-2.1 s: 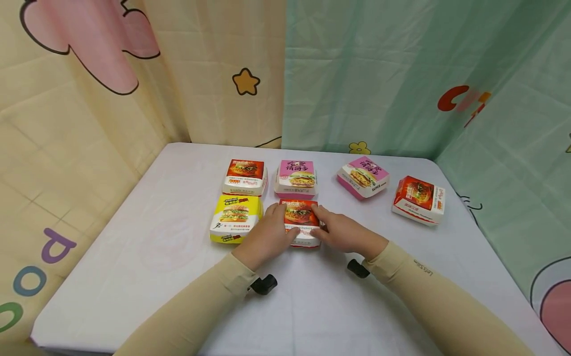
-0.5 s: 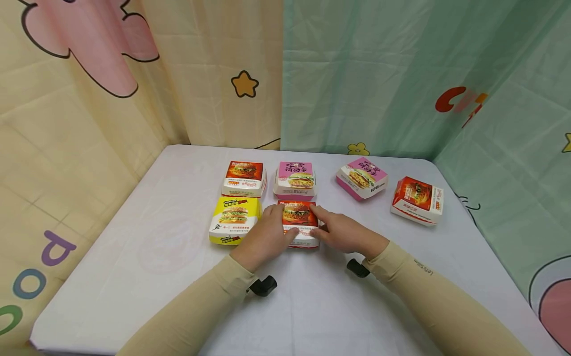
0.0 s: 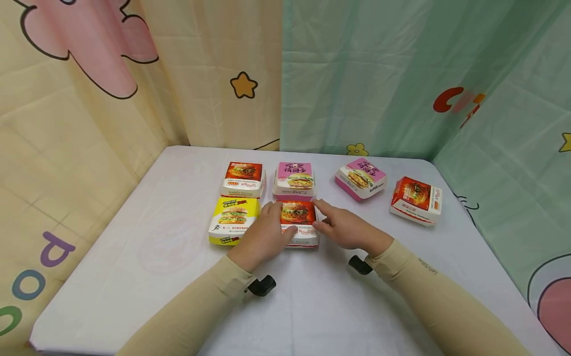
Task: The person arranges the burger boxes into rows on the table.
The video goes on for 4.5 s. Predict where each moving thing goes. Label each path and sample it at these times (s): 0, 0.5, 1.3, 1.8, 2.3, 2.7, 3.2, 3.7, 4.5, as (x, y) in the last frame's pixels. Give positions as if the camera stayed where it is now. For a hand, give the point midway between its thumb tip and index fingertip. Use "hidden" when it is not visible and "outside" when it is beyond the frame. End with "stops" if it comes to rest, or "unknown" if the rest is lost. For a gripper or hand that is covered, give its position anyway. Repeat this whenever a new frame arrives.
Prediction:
left hand: (287, 217) (291, 208) (328, 180) (337, 168) (345, 168) (353, 172) (355, 176) (350, 176) (348, 176)
right hand: (311, 213) (327, 199) (356, 178) (363, 176) (365, 175) (366, 175) (365, 179) (362, 181) (362, 182)

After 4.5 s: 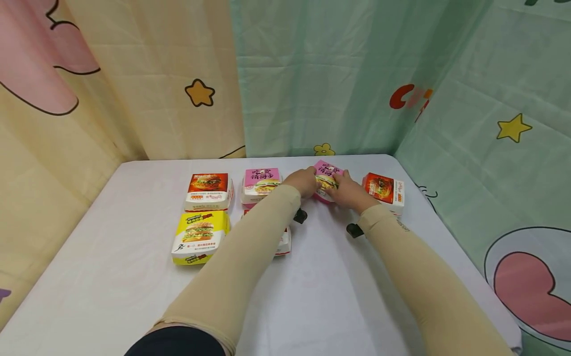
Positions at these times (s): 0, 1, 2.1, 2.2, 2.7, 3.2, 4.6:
pink burger box: (327, 180) (327, 180) (326, 182) (326, 181) (320, 184) (317, 185) (315, 184)
left hand: (316, 177) (316, 178) (314, 179) (313, 180) (308, 182) stops

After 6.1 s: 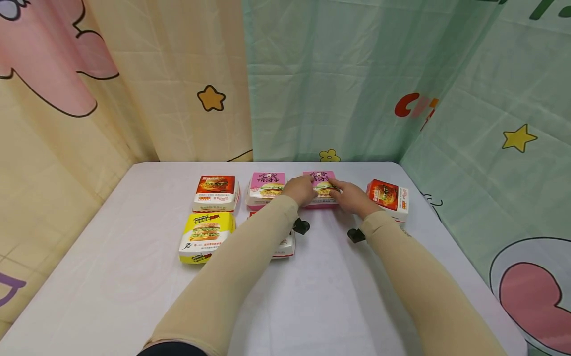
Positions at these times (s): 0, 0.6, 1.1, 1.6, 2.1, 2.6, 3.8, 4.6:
red and white burger box: (387, 199) (387, 199) (387, 199) (386, 201) (386, 203) (381, 207) (359, 222) (341, 225)
left hand: (314, 187) (315, 186) (326, 179) (349, 190) (358, 203) (362, 213) (351, 222) (330, 222)
right hand: (329, 185) (329, 183) (369, 174) (388, 190) (387, 193) (386, 198) (371, 221) (351, 222)

